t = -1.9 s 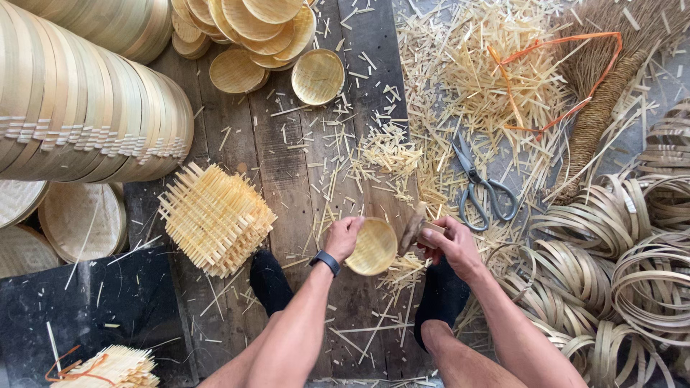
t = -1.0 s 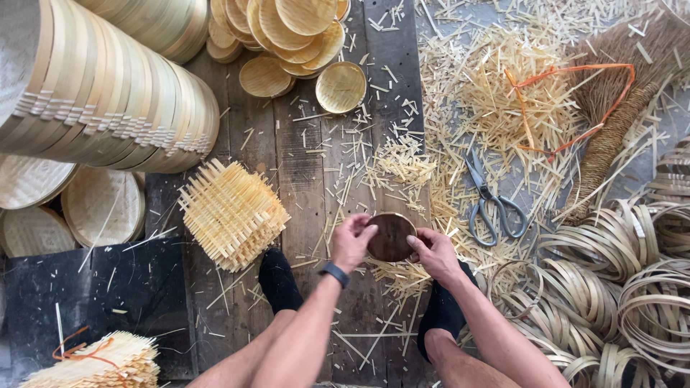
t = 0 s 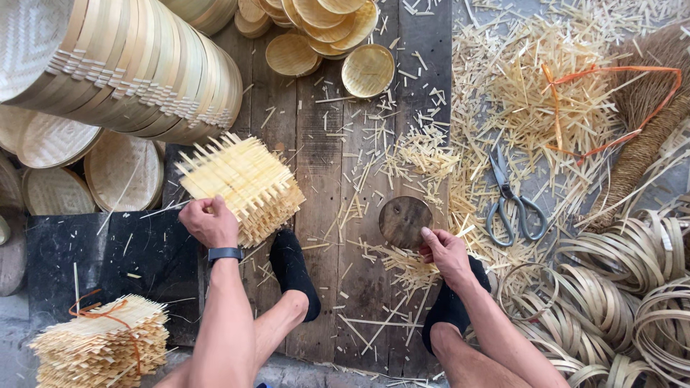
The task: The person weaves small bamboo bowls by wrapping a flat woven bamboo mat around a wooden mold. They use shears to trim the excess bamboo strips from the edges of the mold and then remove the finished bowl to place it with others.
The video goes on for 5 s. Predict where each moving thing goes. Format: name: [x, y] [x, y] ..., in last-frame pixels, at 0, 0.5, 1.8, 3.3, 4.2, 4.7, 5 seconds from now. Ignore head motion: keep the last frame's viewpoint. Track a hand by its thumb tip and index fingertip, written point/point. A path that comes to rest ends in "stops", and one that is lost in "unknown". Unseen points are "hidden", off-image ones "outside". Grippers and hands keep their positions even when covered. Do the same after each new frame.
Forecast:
woven bamboo mat: [233, 177] [274, 194] [413, 219] [415, 213] stops
woven bamboo mat: [241, 181] [313, 154] stops
thin bamboo ring: hidden hidden hidden [473, 272] [404, 222] [400, 261] [394, 273]
left hand: [218, 198]/[213, 205] [248, 208]/[243, 214] [387, 223]/[379, 216] [436, 227]/[445, 228] [356, 192]/[360, 217] [371, 201]/[378, 207] [363, 180]/[378, 224]
right hand: [426, 230]/[421, 241] [428, 233]/[423, 239] [437, 223]/[442, 218] [466, 237]/[463, 219] [427, 209]/[419, 179] [394, 219]/[397, 209] [378, 234]/[378, 226]

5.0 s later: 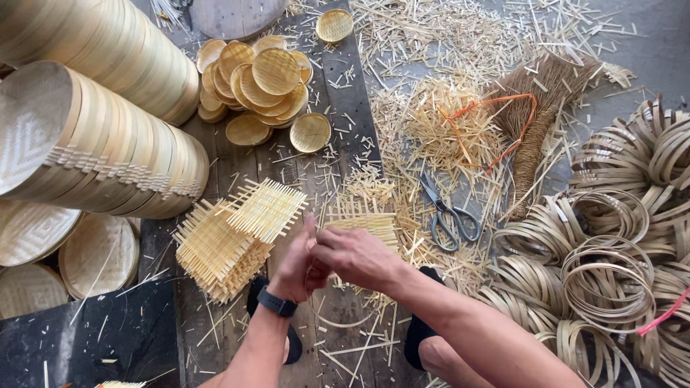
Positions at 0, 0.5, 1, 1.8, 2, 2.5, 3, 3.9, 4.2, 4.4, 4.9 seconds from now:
woven bamboo mat: [361, 231] [361, 231] [361, 231] [361, 231] [361, 231] [365, 236] [364, 240] [365, 245] [363, 247] [367, 239] [369, 234]
thin bamboo ring: [345, 292] [356, 290] [331, 238] [352, 244] [358, 240] [366, 240] [365, 243] [366, 247] [365, 249] [367, 241] [369, 239]
left hand: [306, 220]/[325, 253] [306, 220]/[321, 256] [285, 217]/[295, 229] [321, 218]/[322, 232] [330, 228]/[326, 227] [343, 241]/[339, 240] [342, 247]/[338, 243] [344, 249]/[341, 248] [343, 250]/[340, 249] [359, 225]/[357, 219] [361, 215]/[361, 220]
right hand: [325, 260]/[324, 254] [337, 259]/[332, 249] [366, 209]/[352, 223] [374, 219]/[371, 235] [382, 227]/[383, 226] [387, 236]/[390, 228] [385, 235]/[386, 228] [385, 239]/[389, 231] [382, 238]/[386, 235] [364, 264]/[365, 280] [372, 253]/[369, 265]

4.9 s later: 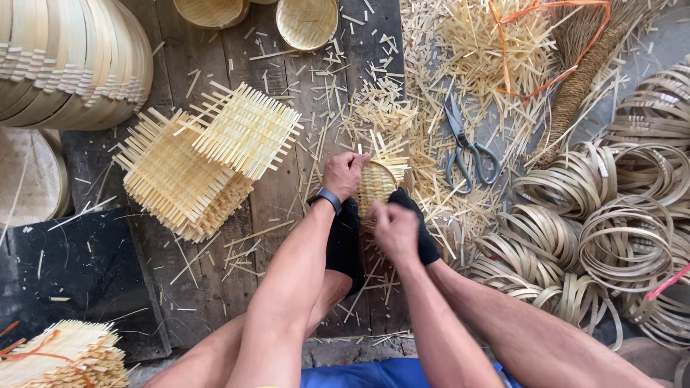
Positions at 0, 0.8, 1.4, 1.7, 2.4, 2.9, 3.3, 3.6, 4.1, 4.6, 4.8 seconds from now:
round wooden mold with handle: hidden hidden [377, 192] [383, 178] [375, 182] [377, 187] [384, 190] [383, 187] [383, 190] [386, 189] [380, 191]
woven bamboo mat: [376, 183] [377, 196] [395, 176] [402, 160] [385, 163] [388, 167] hidden hidden hidden [397, 170] [387, 173]
metal shears: [463, 141] [463, 141] [457, 154] [463, 171] [421, 198] [422, 188] [431, 189] stops
left hand: [367, 155]/[364, 159] [369, 176]/[367, 155] [371, 210]/[383, 185] [389, 199]/[388, 172] [394, 195]/[367, 176] [396, 199]/[374, 179] [392, 208]/[387, 181] [397, 207]/[388, 179] [380, 206]/[383, 179] [396, 204]/[388, 178] [382, 205]/[383, 178]
right hand: [377, 206]/[370, 218] [461, 157]/[469, 167] [459, 197]/[480, 179] [460, 204]/[470, 199] [423, 218]/[448, 211] [431, 201]/[451, 196] [441, 204]/[460, 191] [453, 198]/[466, 193] [448, 203]/[467, 188] [442, 199]/[461, 187] [461, 193]/[463, 195]

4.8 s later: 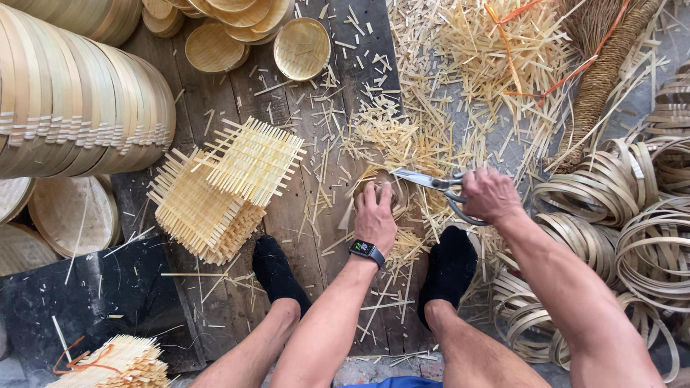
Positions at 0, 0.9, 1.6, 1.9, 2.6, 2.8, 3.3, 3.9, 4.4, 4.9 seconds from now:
round wooden mold with handle: [381, 192] [380, 193] [384, 199] [385, 200] [391, 210] [394, 213] [392, 207] [389, 209] [391, 209] [409, 211]
woven bamboo mat: [376, 176] hidden hidden hidden hidden hidden hidden hidden [388, 197] outside
thin bamboo ring: hidden hidden [384, 199] [385, 200] [392, 200] [395, 202] [392, 211] [389, 215] hidden hidden
metal shears: [440, 184] [432, 183] [453, 177] [430, 188] [473, 157] stops
left hand: [384, 205]/[382, 179] [387, 207]/[386, 184] [375, 212]/[389, 190] [374, 211]/[392, 191] [381, 190]/[380, 180] [385, 189]/[385, 182] [372, 191]/[375, 186] [371, 214]/[374, 214] [370, 188]/[374, 194] [268, 106]/[290, 124]
right hand: [472, 185]/[476, 187] [457, 188]/[467, 187] [466, 192]/[490, 183] [450, 201]/[469, 187] [413, 201]/[414, 190] [415, 200]/[415, 200] [416, 206]/[416, 209] [415, 209]/[417, 219] [400, 218]/[410, 216] [424, 206]/[418, 209]

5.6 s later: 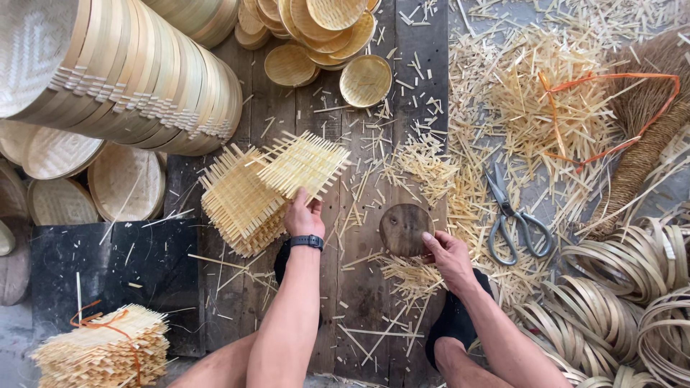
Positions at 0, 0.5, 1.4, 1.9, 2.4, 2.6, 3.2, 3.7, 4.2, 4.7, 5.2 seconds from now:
woven bamboo mat: [303, 167] [410, 225] [421, 222] stops
thin bamboo ring: hidden hidden outside outside [654, 245] [575, 225] [462, 289] [458, 280] [451, 274] [424, 238] [421, 228]
left hand: [299, 185]/[301, 187] [385, 243]/[378, 234] [370, 224]/[361, 214] [359, 218]/[356, 213] [364, 205]/[356, 198] [475, 232]/[477, 221] [444, 212]/[460, 240] [431, 207]/[436, 241] [430, 224]/[431, 239] [396, 205]/[400, 214] [395, 224]/[392, 217]
right hand: [425, 235]/[420, 239] [438, 236]/[439, 232] outside outside outside [606, 231]/[611, 232] [466, 260]/[457, 244] [444, 244]/[444, 232] [478, 238]/[477, 270] [453, 231]/[460, 248] [448, 223]/[451, 221]

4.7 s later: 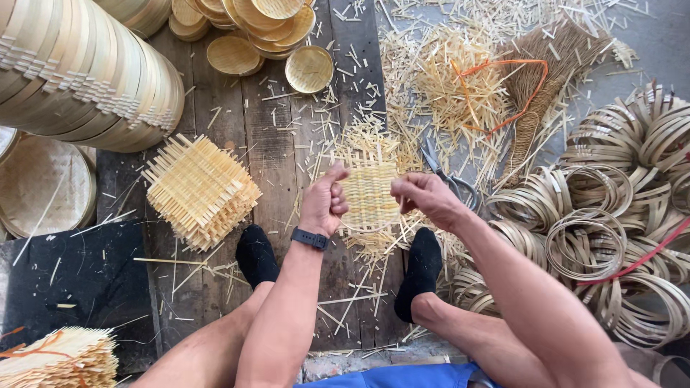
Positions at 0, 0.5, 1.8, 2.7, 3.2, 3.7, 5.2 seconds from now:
woven bamboo mat: [367, 195] [356, 197] [364, 189] [380, 199] [374, 202] [373, 199] hidden
metal shears: [440, 172] [440, 172] [440, 172] [440, 172] [440, 172] [440, 172] [453, 205]
left hand: [340, 169]/[344, 178] [333, 201]/[329, 196] [341, 194]/[333, 191] [376, 174]/[373, 170] [369, 175]/[365, 177] [372, 184]/[368, 172] [360, 221]/[368, 190]
right hand: [393, 185]/[400, 199] [381, 191]/[383, 189] [396, 186]/[395, 185] [377, 221]/[375, 231] [390, 181]/[394, 190] [410, 166]/[415, 179] [443, 217]/[462, 224]

